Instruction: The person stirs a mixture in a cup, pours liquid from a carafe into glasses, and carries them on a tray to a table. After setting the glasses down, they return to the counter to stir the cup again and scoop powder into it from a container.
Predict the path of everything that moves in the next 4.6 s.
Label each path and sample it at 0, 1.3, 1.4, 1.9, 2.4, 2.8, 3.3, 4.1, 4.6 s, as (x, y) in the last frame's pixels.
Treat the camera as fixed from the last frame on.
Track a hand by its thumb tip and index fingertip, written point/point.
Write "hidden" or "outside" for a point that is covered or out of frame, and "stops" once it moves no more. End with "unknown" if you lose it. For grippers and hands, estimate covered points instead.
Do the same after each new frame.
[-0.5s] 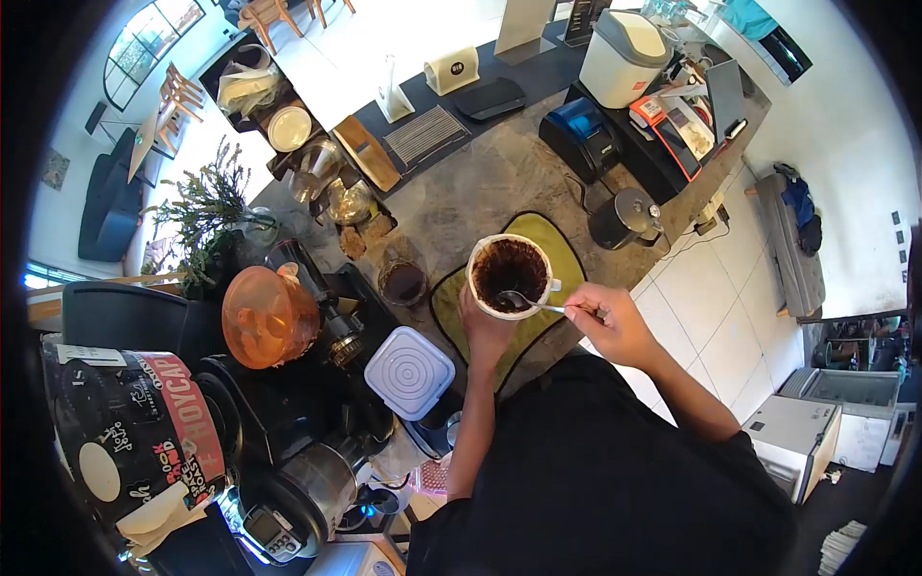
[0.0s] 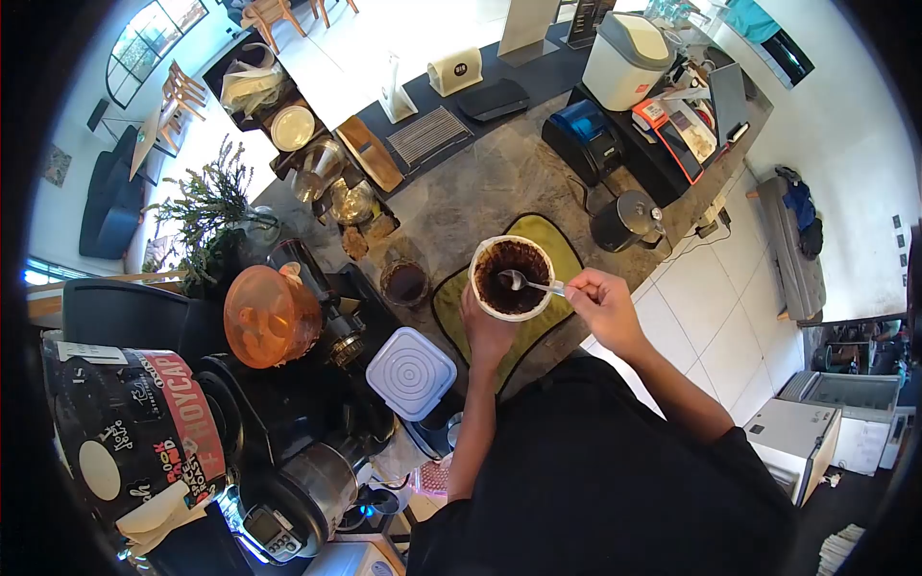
metal spoon: (536, 285) (432, 251) (417, 260) (396, 254) (414, 242) (516, 262) (523, 255) stops
square bluish plastic container lid: (411, 373) (411, 373) (411, 373) (411, 373) (411, 373) (411, 373) (398, 368) (412, 454) (403, 455)
left hand: (524, 303)/(495, 271) (524, 304)/(492, 271) (523, 303)/(492, 270) (519, 305)/(483, 270) (526, 355)/(481, 331) (433, 369)/(356, 393) (435, 363)/(350, 377) (447, 456)/(371, 458) (437, 464)/(361, 458)
right hand: (566, 291)/(565, 298) (455, 235)/(458, 236) (424, 241)/(423, 238) (412, 256)/(416, 251) (432, 221)/(438, 218) (540, 235)/(544, 233) (535, 248)/(538, 238) (426, 371)/(422, 370) (423, 368)/(418, 367)

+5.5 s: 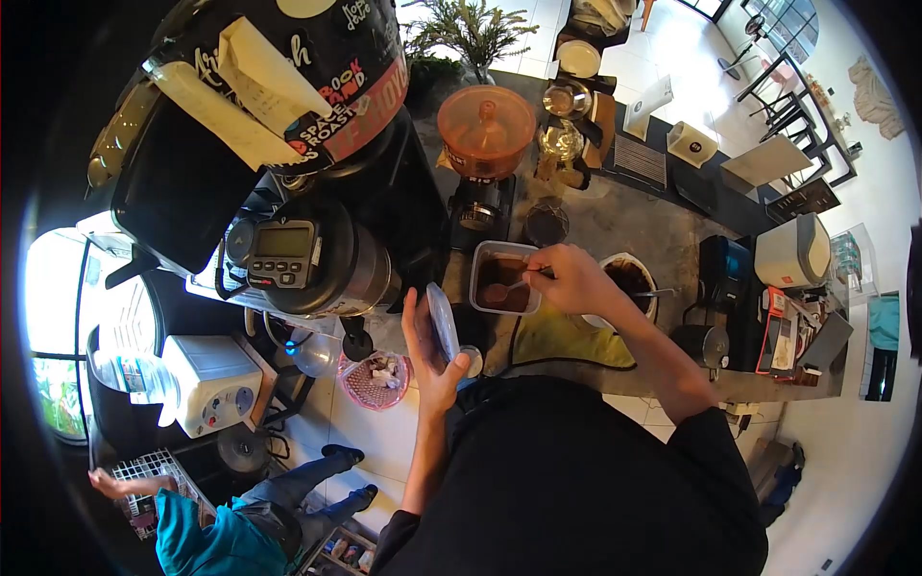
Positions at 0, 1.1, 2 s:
square bluish plastic container lid: (442, 323) (436, 321) (478, 316)
small powder scoop: (507, 289) (618, 279) (660, 308)
left hand: (472, 356)/(410, 290) (453, 351)/(421, 285) (510, 357)/(459, 277)
right hand: (527, 279)/(533, 278) (617, 273)/(616, 283) (662, 315)/(667, 319)

